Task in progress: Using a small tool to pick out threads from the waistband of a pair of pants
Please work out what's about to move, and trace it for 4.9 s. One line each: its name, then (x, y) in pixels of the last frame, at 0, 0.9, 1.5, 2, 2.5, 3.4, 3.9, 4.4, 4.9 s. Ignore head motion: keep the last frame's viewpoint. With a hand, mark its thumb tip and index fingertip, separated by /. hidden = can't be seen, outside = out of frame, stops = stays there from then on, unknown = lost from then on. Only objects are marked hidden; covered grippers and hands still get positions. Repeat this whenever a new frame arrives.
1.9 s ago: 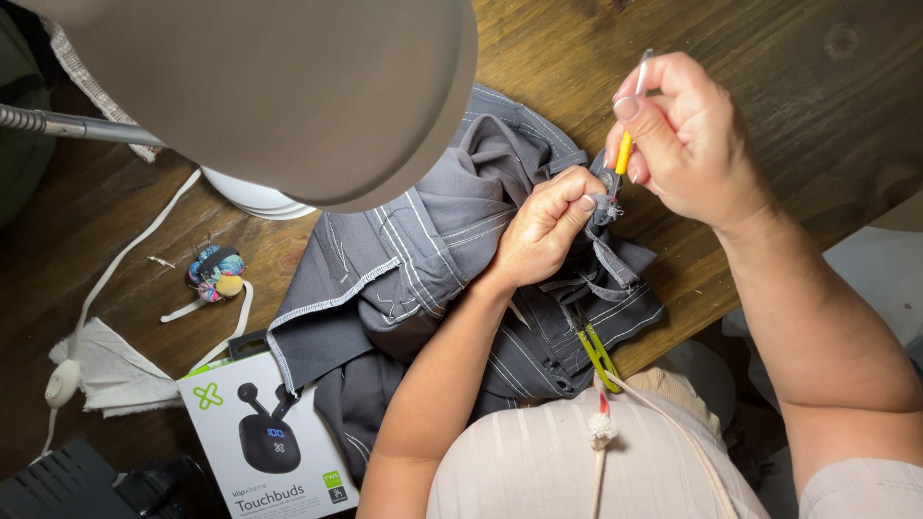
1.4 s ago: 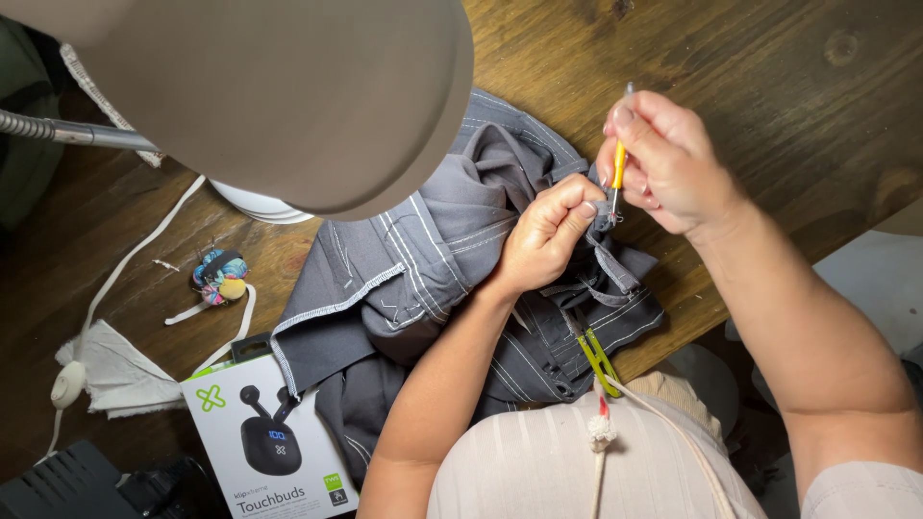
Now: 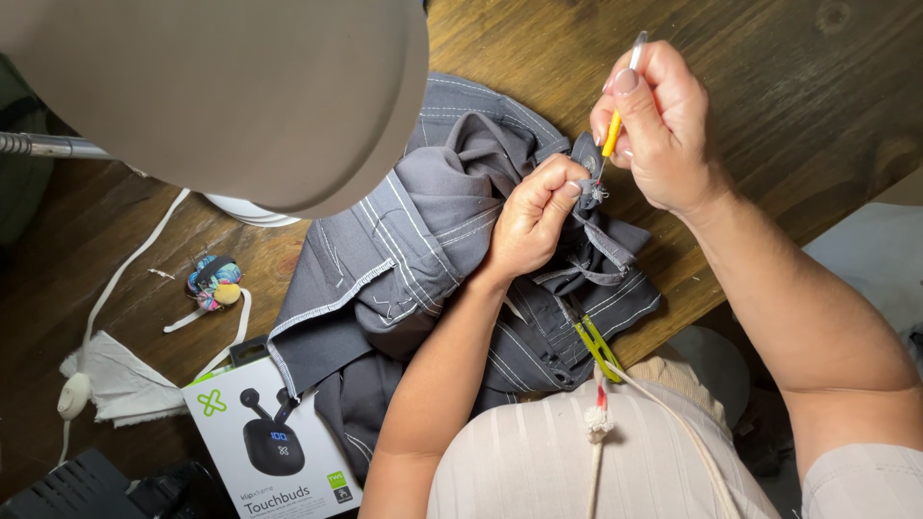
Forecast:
yellow seam ripper with clear cap: (617, 121) (622, 126) (611, 135) (640, 214) (656, 198) (633, 146) (693, 176) (646, 134) (622, 131)
left hand: (576, 182)/(585, 199) (576, 180)/(583, 195) (579, 180)/(586, 195) (565, 179)/(598, 184) (614, 217)/(587, 197) (578, 197)/(584, 208) (585, 202)/(580, 214) (589, 203)/(587, 212) (592, 205)/(591, 216)
right hand: (624, 72)/(616, 92) (631, 85)/(624, 96) (611, 92)/(602, 114) (568, 215)/(619, 177) (618, 183)/(604, 191) (583, 157)/(586, 164) (679, 152)/(645, 155) (638, 105)/(634, 121) (605, 106)/(610, 121)

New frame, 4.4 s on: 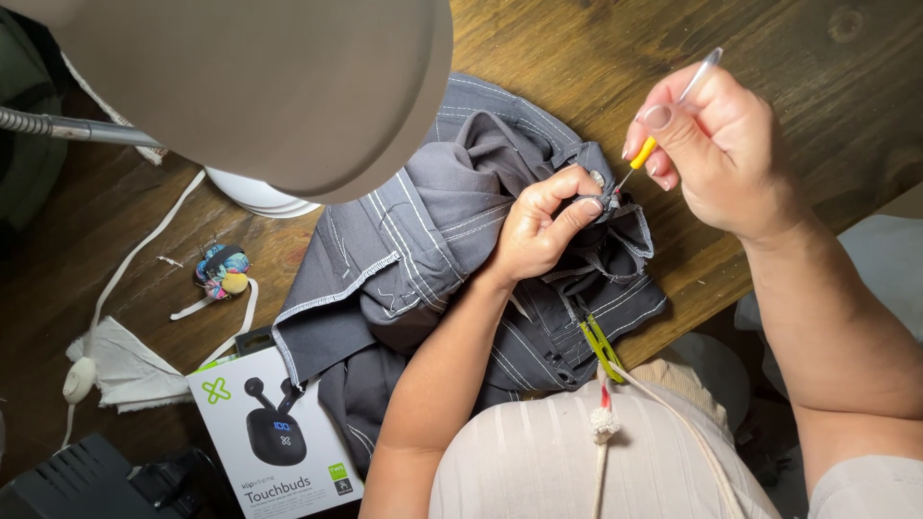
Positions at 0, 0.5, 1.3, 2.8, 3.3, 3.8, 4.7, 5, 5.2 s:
yellow seam ripper with clear cap: (658, 134) (633, 131) (641, 151) (662, 218) (676, 210) (701, 214) (659, 166) (639, 160) (618, 162)
gray pants with white stitching: (460, 252) (461, 252) (462, 252) (449, 266) stops
left hand: (598, 202)/(595, 211) (600, 203)/(599, 215) (595, 192)/(600, 205) (585, 229)/(580, 263) (596, 239)/(599, 234) (583, 235)/(579, 244) (588, 235)/(590, 244) stops
right hand: (650, 105)/(645, 120) (616, 106)/(621, 121) (648, 108)/(628, 143) (610, 230)/(623, 263) (623, 212)/(615, 226) (683, 185)/(638, 200) (645, 171)/(645, 165) (617, 167)/(625, 163) (600, 160)/(608, 166)

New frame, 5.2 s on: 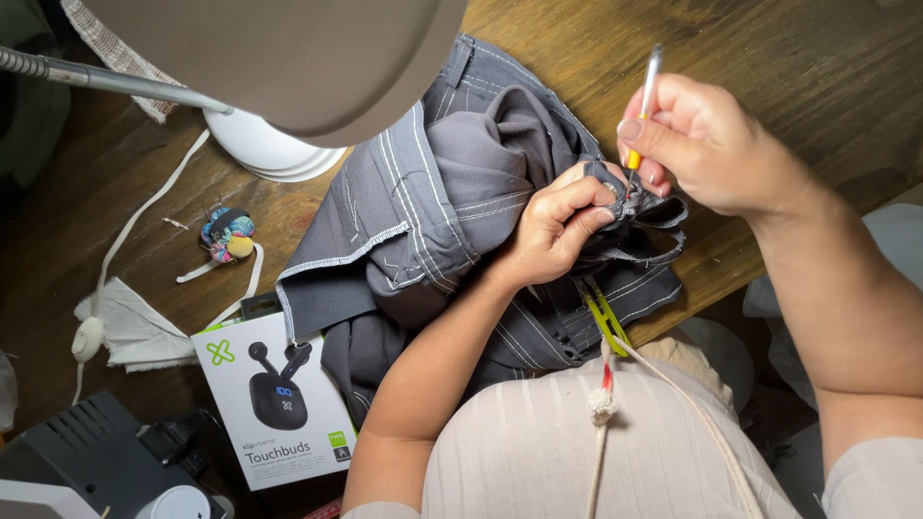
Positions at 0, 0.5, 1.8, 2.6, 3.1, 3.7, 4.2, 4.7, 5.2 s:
yellow seam ripper with clear cap: (640, 130) (636, 145) (669, 205) (683, 192) (650, 165) (677, 144) (644, 130) (631, 136) (635, 141)
left hand: (610, 210)/(610, 215) (608, 207)/(607, 217) (608, 197)/(608, 188) (601, 193)/(603, 190) (590, 203)/(587, 208) (598, 204)/(596, 206) (599, 206)/(599, 210) (602, 208)/(599, 212) (609, 206)/(612, 214)
right hand: (621, 128)/(630, 134) (620, 138)/(627, 144) (626, 193)/(646, 192) (641, 184)/(639, 192) (617, 182)/(615, 175) (660, 135)/(643, 157) (628, 117)/(625, 146) (602, 128)/(642, 160) (619, 118)/(623, 156)

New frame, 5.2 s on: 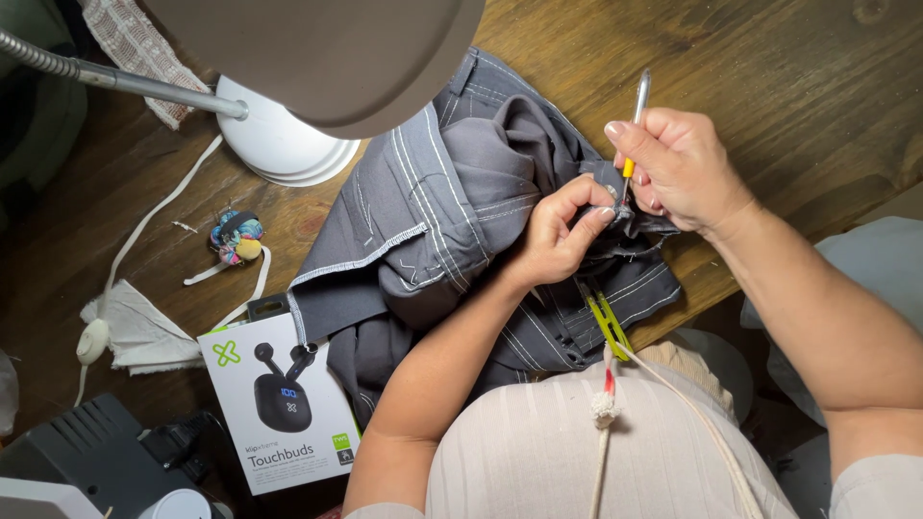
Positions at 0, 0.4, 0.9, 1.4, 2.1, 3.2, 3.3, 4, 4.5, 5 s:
yellow seam ripper with clear cap: (633, 146) (637, 153) (645, 140) (636, 146) (651, 143) (639, 154) (637, 155) (699, 124) (629, 245) (632, 239)
right hand: (617, 124)/(621, 160) (620, 128)/(620, 163) (630, 108)/(633, 150) (614, 125)/(626, 163) (639, 113)/(637, 155) (620, 129)/(629, 165) (619, 131)/(630, 167) (684, 108)/(673, 124) (628, 256)/(646, 225) (632, 241)/(626, 222)

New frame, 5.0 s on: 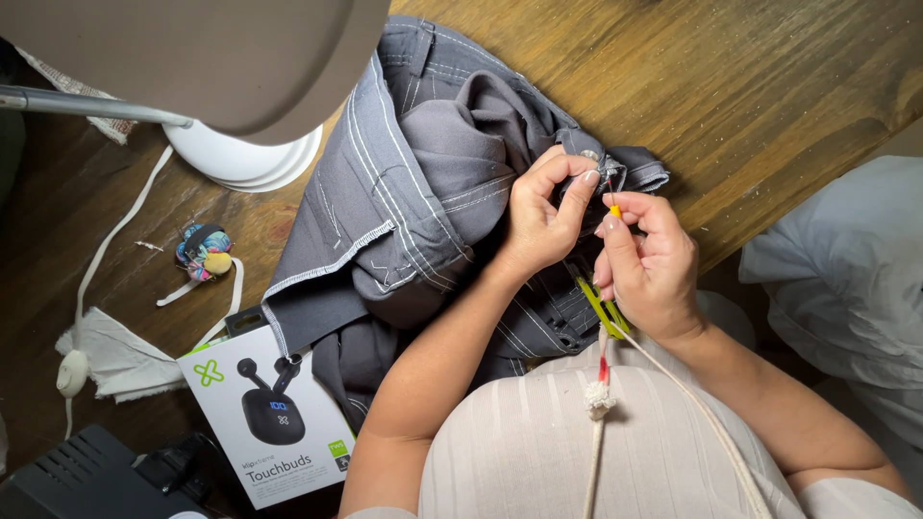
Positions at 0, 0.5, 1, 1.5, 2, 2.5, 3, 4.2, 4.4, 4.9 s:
yellow seam ripper with clear cap: (616, 216) (617, 212) (617, 222) (651, 202) (643, 201) (666, 211) (657, 196) (598, 262) (667, 172) (635, 104)
left hand: (589, 172)/(596, 175) (590, 172)/(597, 174) (590, 171)/(597, 175) (595, 178)/(600, 181) (614, 190)/(610, 183) (589, 168)/(588, 171) (588, 176)/(574, 192) (578, 191)/(575, 196) (579, 197)/(580, 193) (581, 180)/(584, 182)
right hand: (616, 219)/(609, 199) (618, 212)/(608, 196) (618, 206)/(602, 196) (657, 166)/(647, 157) (620, 200)/(614, 213) (625, 199)/(618, 209) (620, 195)/(608, 176) (570, 242)/(575, 242) (586, 174)/(630, 122) (588, 112)/(598, 137)

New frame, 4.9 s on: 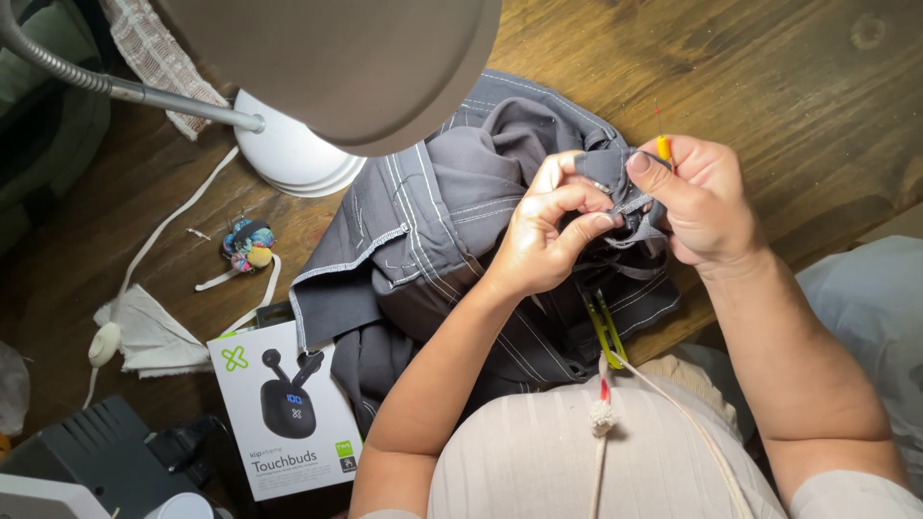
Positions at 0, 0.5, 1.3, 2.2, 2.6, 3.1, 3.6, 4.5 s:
yellow seam ripper with clear cap: (665, 153) (731, 170) (655, 231) (629, 124) (627, 156) (622, 153) (620, 154) (606, 165)
gray pants with white stitching: (473, 245) (471, 244) (469, 245) (464, 243) (451, 248) stops
left hand: (610, 214)/(612, 216) (609, 209)/(603, 215) (615, 210)/(611, 213) (588, 210)/(579, 215) (580, 202)/(577, 216) (588, 207)/(583, 219) (588, 207)/(584, 219) (587, 203)/(588, 213)
right hand: (622, 155)/(628, 178) (678, 179)/(707, 142) (661, 236)/(648, 225) (644, 103)/(614, 118) (641, 144)/(610, 149) (630, 139)/(604, 142) (627, 139)/(602, 148) (608, 152)/(589, 167)

